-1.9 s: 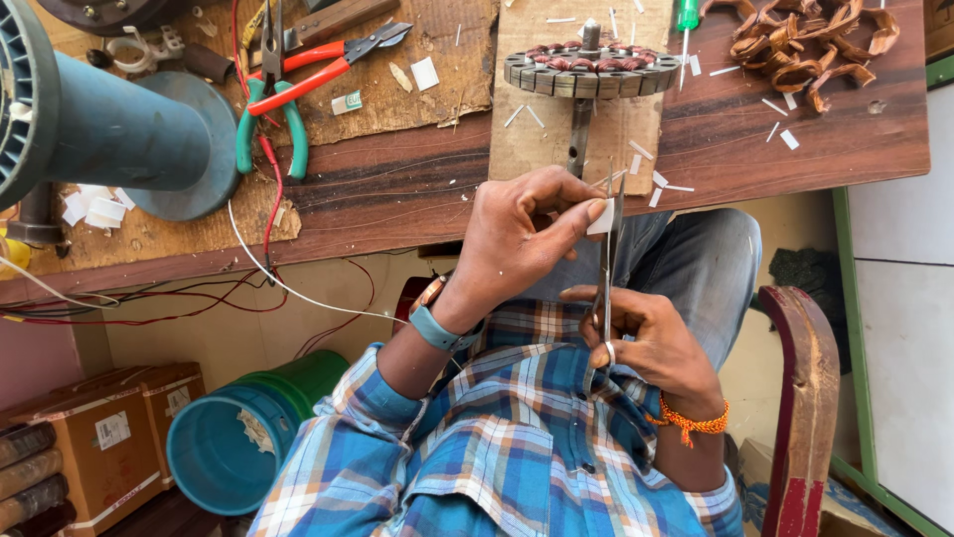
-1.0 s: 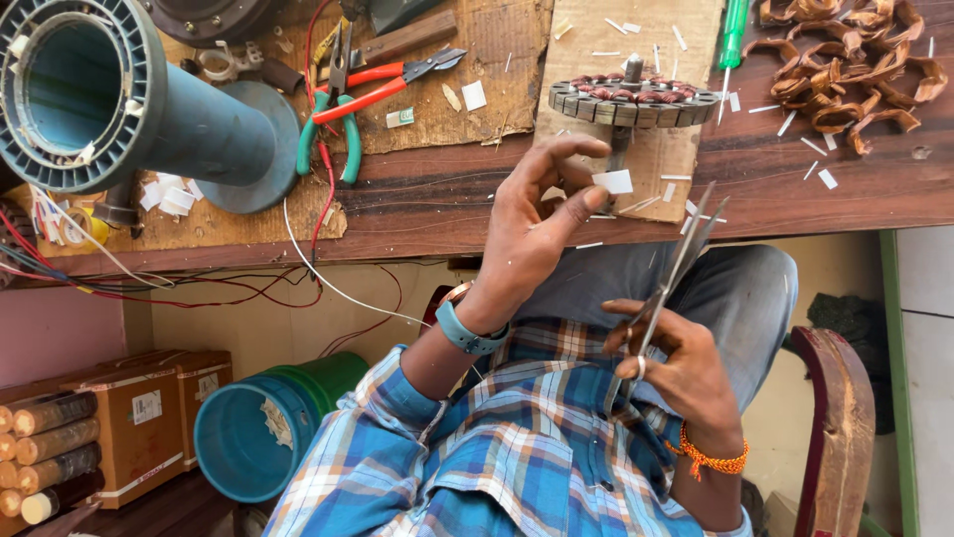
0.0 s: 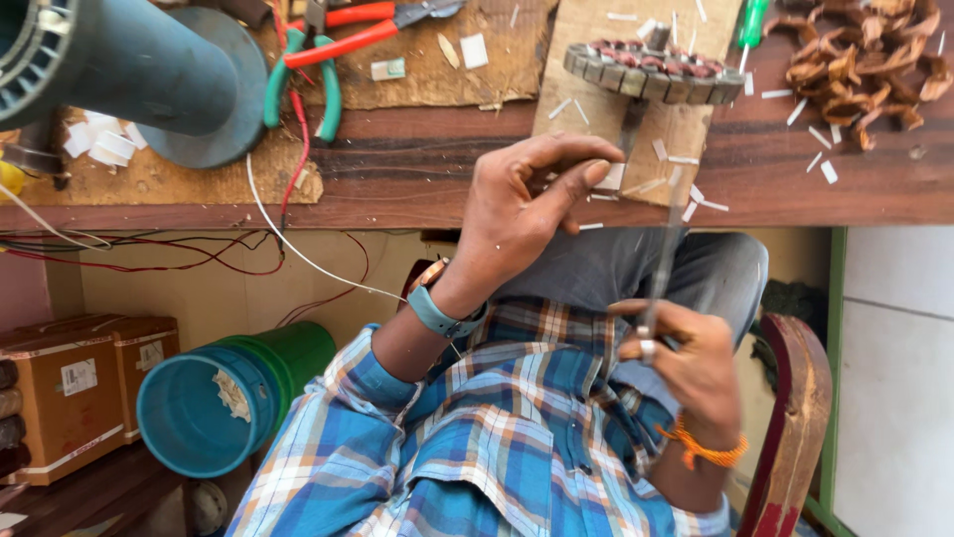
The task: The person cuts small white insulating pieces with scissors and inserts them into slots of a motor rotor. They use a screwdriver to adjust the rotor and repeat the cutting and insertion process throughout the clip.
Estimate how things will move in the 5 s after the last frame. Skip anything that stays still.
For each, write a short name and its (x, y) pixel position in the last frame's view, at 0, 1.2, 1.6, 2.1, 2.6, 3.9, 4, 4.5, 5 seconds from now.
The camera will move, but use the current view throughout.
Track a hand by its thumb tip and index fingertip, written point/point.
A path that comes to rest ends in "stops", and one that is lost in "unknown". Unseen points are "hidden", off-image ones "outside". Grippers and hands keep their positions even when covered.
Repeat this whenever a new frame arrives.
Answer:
steel scissors: (662, 268) (738, 98) stops
small white insulating piece: (610, 176) (624, 201) (661, 222) (683, 236) (684, 231) (681, 212) (681, 218) (673, 242) (672, 213)
left hand: (601, 169)/(614, 152) (615, 198)/(613, 192) (649, 223)/(656, 213) (673, 238)/(679, 228) (681, 232)/(679, 221) (663, 223)/(668, 205) (669, 225)/(667, 211) (668, 242)/(667, 232) (657, 224)/(664, 220)
right hand: (622, 342)/(621, 310) (732, 185)/(745, 141) (669, 226)/(684, 218) (680, 240)/(703, 236) (688, 227)/(698, 220) (691, 211)/(707, 199) (686, 220)/(704, 210) (679, 245)/(701, 233) (677, 207)/(675, 200)

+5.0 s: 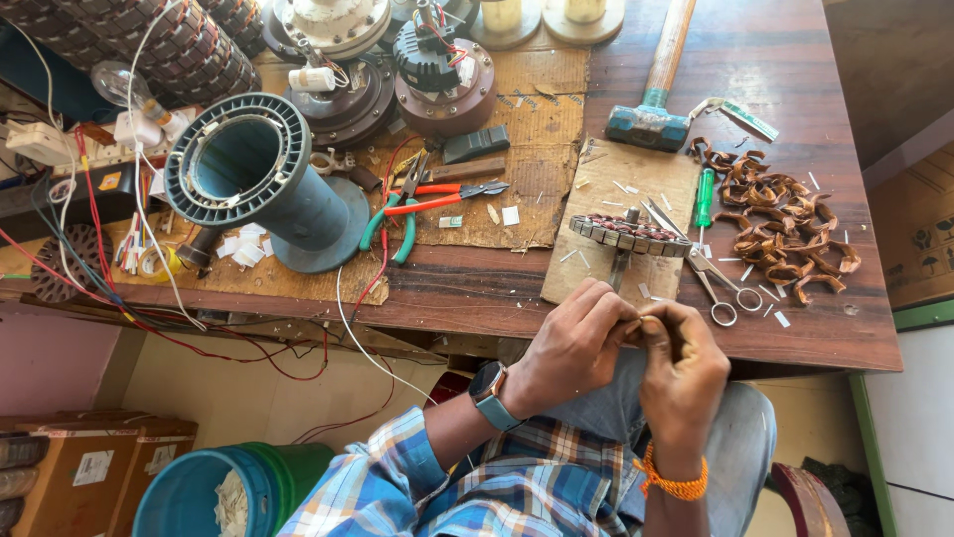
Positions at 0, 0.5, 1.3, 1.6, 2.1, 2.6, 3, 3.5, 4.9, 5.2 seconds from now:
steel scissors: (696, 260) (696, 260) (724, 313) (754, 407) (671, 397) (668, 392) (677, 391) (736, 305) (701, 235) (701, 235)
small white insulating piece: (639, 318) (660, 347) (619, 311) (650, 328) (674, 346) (659, 337) (657, 330) (644, 336) (747, 325) (711, 298)
left hand: (627, 322)/(629, 316) (646, 344)/(655, 342) (609, 309)/(617, 303) (642, 322)/(649, 320) (667, 339)/(672, 334) (655, 330)/(658, 331) (651, 325)/(655, 323) (633, 343)/(648, 319) (646, 248)/(670, 207) (645, 244)/(647, 213)
right hand: (646, 317)/(646, 314) (684, 333)/(695, 293) (730, 376)/(763, 333) (704, 432)/(719, 382) (643, 473)/(633, 418) (637, 477)/(629, 424) (658, 461)/(650, 430) (729, 362)/(758, 338) (751, 324)/(765, 323) (715, 290)/(725, 290)

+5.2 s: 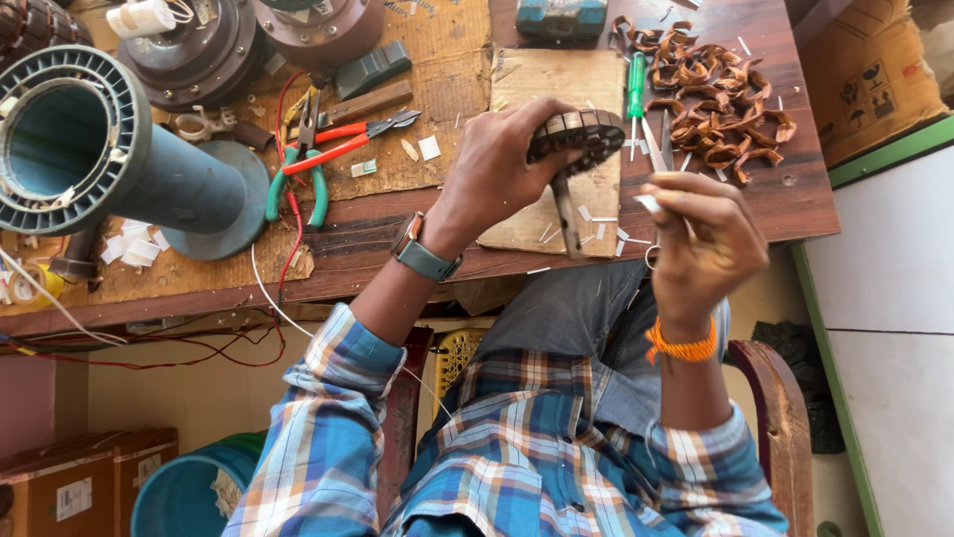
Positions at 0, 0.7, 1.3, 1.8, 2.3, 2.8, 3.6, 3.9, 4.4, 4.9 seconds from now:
motor rotor with copper windings and shaft: (569, 140) (549, 134) (564, 143) (566, 154) (563, 167) (590, 161) (596, 156) (584, 159) (549, 197) (555, 215)
small white insulating piece: (648, 203) (560, 168) (577, 147) (581, 158) (567, 168) (593, 158) hidden hidden hidden hidden
left hand: (574, 154)/(570, 117) (548, 148)/(551, 103) (562, 160)/(558, 124) (574, 177)/(571, 128) (563, 181)/(573, 139) (584, 171)/(569, 156) (586, 175)/(561, 159) (571, 177)/(557, 158) (531, 219)/(544, 160) (548, 224)/(524, 187)
right hand: (652, 193)/(661, 190) (562, 161)/(573, 156) (591, 148)/(593, 137) (598, 157)/(596, 148) (581, 169)/(586, 161) (607, 165)/(607, 153) (608, 174)/(597, 156) (592, 173)/(575, 154) (542, 208)/(570, 162) (550, 226)/(570, 192)

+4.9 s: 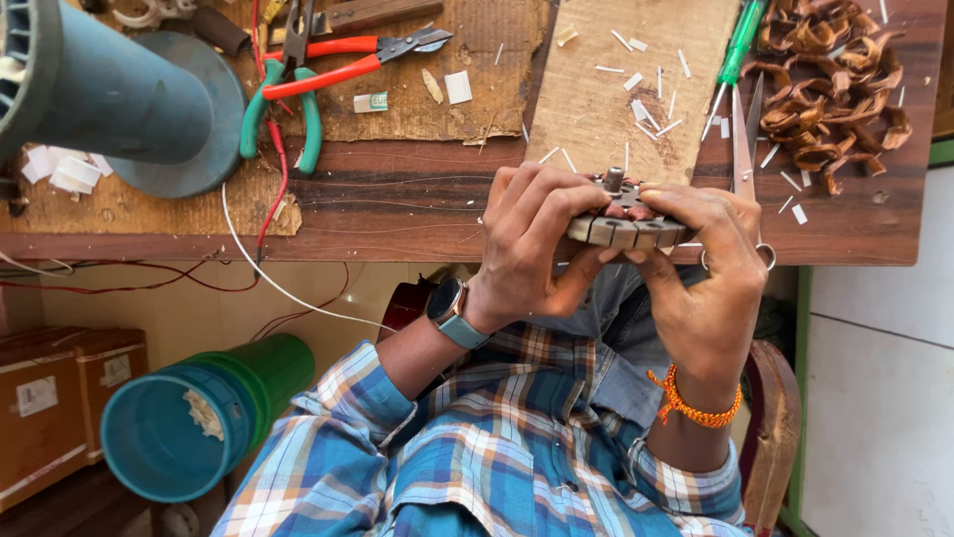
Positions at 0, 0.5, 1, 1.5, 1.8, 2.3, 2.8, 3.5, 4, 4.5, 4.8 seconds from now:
steel scissors: (744, 172) (744, 172) (744, 172) (744, 172) (744, 172) (744, 172) (744, 172) (744, 172) (744, 172) (780, 222) (785, 242)
motor rotor with copper windings and shaft: (620, 221) (613, 232) (609, 231) (607, 230) (630, 131) (648, 104) stops
small white insulating piece: hidden hidden hidden hidden hidden hidden (469, 124) (463, 152) (462, 236) (470, 233) (538, 245)
left hand: (618, 243)/(599, 195) (605, 262)/(613, 206) (609, 255)/(598, 211) (590, 249)/(603, 197) (593, 157)/(616, 120) (496, 73)/(480, 23) (507, 228)/(469, 143) (483, 204)/(455, 131) (461, 279)/(456, 224) (472, 235)/(475, 221) (473, 243)/(496, 232)
right hand: (615, 240)/(652, 204) (618, 250)/(634, 212) (616, 254)/(649, 186) (618, 255)/(635, 195) (744, 194)/(762, 149) (814, 261)/(804, 253) (769, 252)/(763, 240) (753, 261)/(754, 250) (730, 248)/(752, 241) (721, 308)/(760, 265) (731, 317)/(785, 263)

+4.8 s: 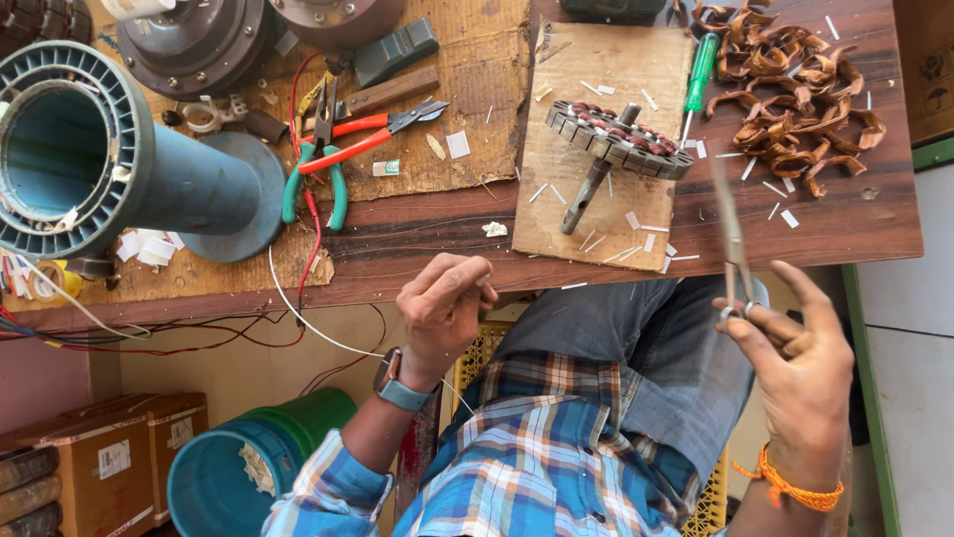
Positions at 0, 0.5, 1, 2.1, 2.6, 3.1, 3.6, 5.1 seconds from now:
steel scissors: (732, 239) (677, 322) (657, 338) (682, 343) (760, 337) (741, 354) (743, 310) (663, 352)
small white insulating piece: (532, 269) (646, 277) (650, 292) (637, 282) (648, 343) (647, 341) hidden (670, 292)
left hand: (475, 272)/(492, 260) (641, 276)/(644, 269) (645, 281)/(649, 279) (633, 271)/(641, 267) (651, 348)/(668, 293) (659, 353)/(652, 342) (651, 347)/(681, 349) (665, 284)/(667, 275)
right hand: (728, 321)/(774, 265) (658, 387)/(662, 344) (645, 429)/(622, 365) (646, 408)/(638, 381) (659, 351)/(670, 324) (653, 356)/(667, 344) (651, 325)/(663, 309) (646, 440)/(618, 378)

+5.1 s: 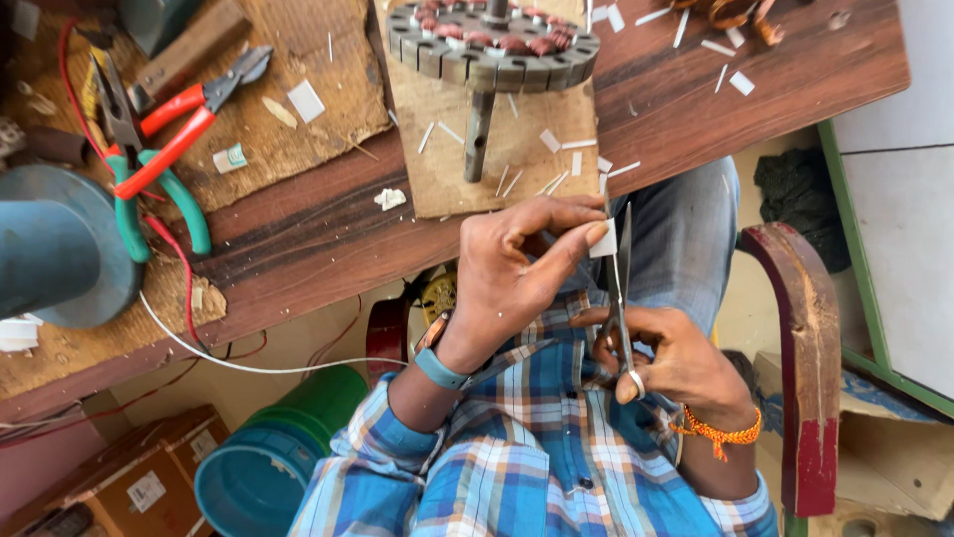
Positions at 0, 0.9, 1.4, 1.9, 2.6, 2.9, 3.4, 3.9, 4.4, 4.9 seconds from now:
steel scissors: (619, 291) (637, 265) (606, 296) (599, 295) (720, 299) (730, 260) (768, 247) (601, 295) (599, 283) (662, 227)
small white insulating piece: (602, 239) (603, 224) (579, 267) (561, 271) (596, 259) (611, 302) (644, 253) (568, 245) (547, 254) (522, 209)
left hand: (596, 227)/(596, 214) (580, 217)/(585, 206) (569, 253)/(567, 250) (559, 255)/(551, 260) (576, 258)/(577, 245) (606, 296)/(606, 281) (624, 257)/(632, 242) (559, 240)/(558, 231) (540, 244)/(540, 238) (505, 212)/(511, 199)
right hand: (615, 401)/(579, 324) (604, 369)/(591, 314) (606, 416)/(578, 338) (604, 403)/(588, 353) (636, 382)/(618, 286) (631, 303)/(650, 266) (651, 276)/(673, 244) (600, 402)/(573, 326) (588, 390)/(575, 332) (641, 328)/(633, 288)

